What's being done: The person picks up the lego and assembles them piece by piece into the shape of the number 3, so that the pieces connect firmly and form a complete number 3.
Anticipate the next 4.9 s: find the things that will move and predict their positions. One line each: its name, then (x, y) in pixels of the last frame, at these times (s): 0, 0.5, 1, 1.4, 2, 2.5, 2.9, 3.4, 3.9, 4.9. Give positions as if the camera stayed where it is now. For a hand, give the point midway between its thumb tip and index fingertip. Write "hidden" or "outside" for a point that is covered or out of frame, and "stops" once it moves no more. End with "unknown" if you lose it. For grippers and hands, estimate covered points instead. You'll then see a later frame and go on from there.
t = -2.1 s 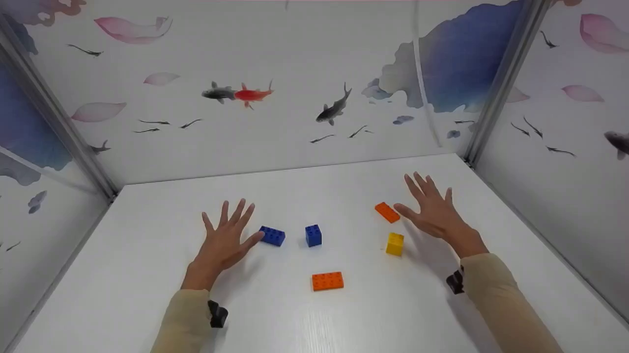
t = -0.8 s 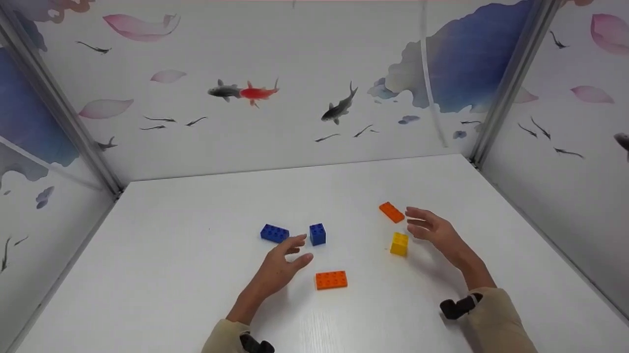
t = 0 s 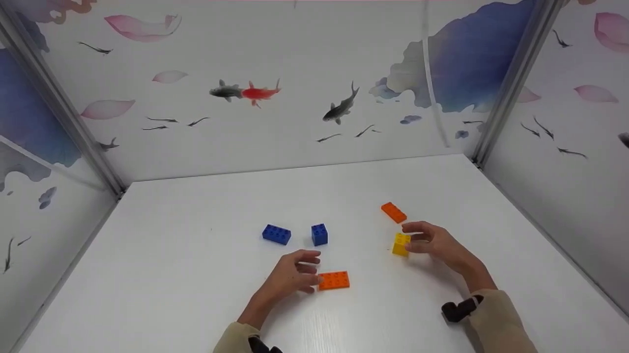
yellow square lego brick: (401, 245) (401, 244) (400, 242) (392, 238) (372, 241) (356, 252) (347, 260) (343, 269) stops
left hand: (327, 266) (331, 273) (331, 275) (331, 275) (331, 274) (331, 275) stops
right hand: (407, 238) (404, 240) (403, 240) (396, 237) (377, 239) (361, 250) (352, 259) (349, 268) stops

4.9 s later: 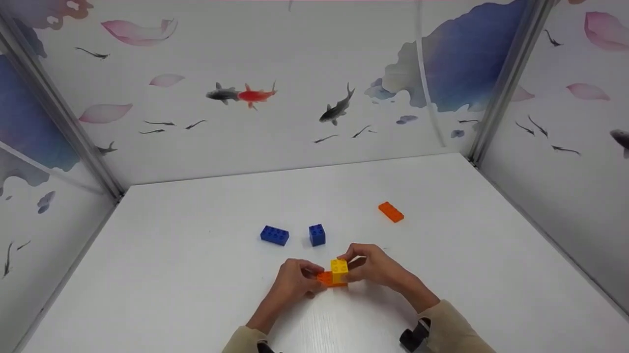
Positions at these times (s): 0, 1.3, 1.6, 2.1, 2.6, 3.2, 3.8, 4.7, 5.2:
long blue lego brick: (274, 235) (274, 235) (274, 235) (274, 235) (274, 235) (275, 235) (276, 231) (300, 247) (315, 256)
left hand: (329, 279) (312, 265) (287, 242) (274, 223) (271, 226) (275, 233) (276, 230) (299, 245) (314, 251)

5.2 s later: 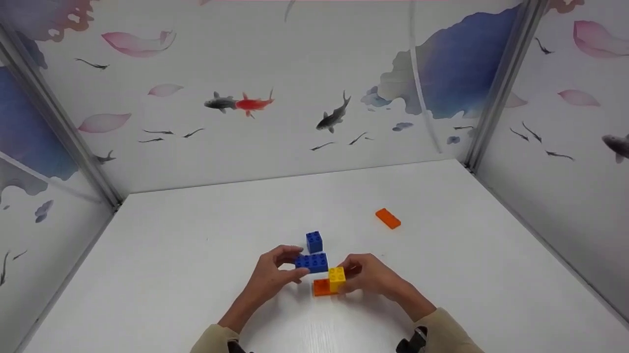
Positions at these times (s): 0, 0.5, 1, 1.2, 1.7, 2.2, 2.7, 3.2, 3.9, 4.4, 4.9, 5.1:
long blue lego brick: (312, 263) (323, 268) (327, 270) stops
left hand: (311, 258) (324, 265) (328, 267) (329, 267) (330, 269) (330, 270) (330, 271) (330, 270) stops

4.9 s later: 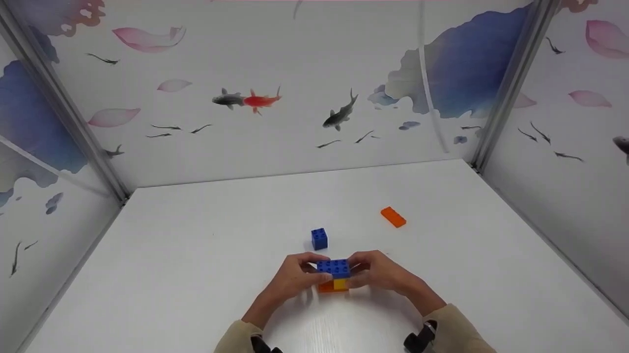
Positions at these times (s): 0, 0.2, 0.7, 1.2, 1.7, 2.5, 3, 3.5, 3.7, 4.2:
blue square lego brick: (319, 238) (319, 238) (319, 238) (319, 238) (319, 238) (317, 236) (315, 229) (327, 233) (328, 233) (338, 242)
left hand: (335, 267) (331, 264) (317, 241) (315, 225) (319, 229) (319, 233) (316, 225) (326, 229) (328, 229) (338, 238)

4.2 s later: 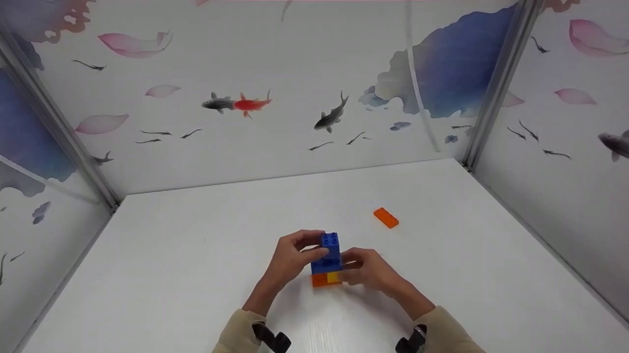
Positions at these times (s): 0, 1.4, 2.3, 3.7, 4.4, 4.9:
left hand: (331, 241) (335, 250) (335, 251) (333, 258) stops
right hand: (340, 267) (341, 267) (341, 267) (385, 220) (396, 217) (395, 221)

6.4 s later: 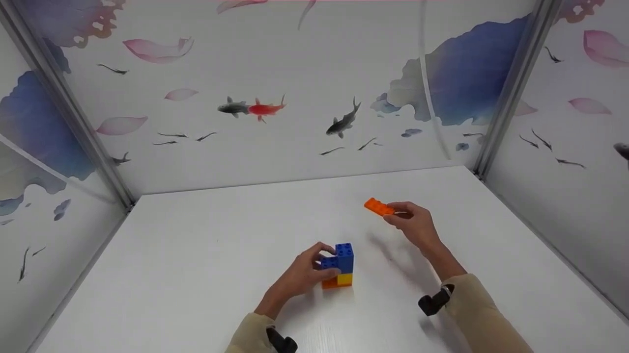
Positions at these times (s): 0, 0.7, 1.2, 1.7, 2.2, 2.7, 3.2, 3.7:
flat orange lego plate: (379, 208) (365, 216) (351, 226) (341, 237) (338, 242) (337, 245) stops
right hand: (391, 212) (378, 218) (364, 227) (355, 237) (351, 242) (350, 246) stops

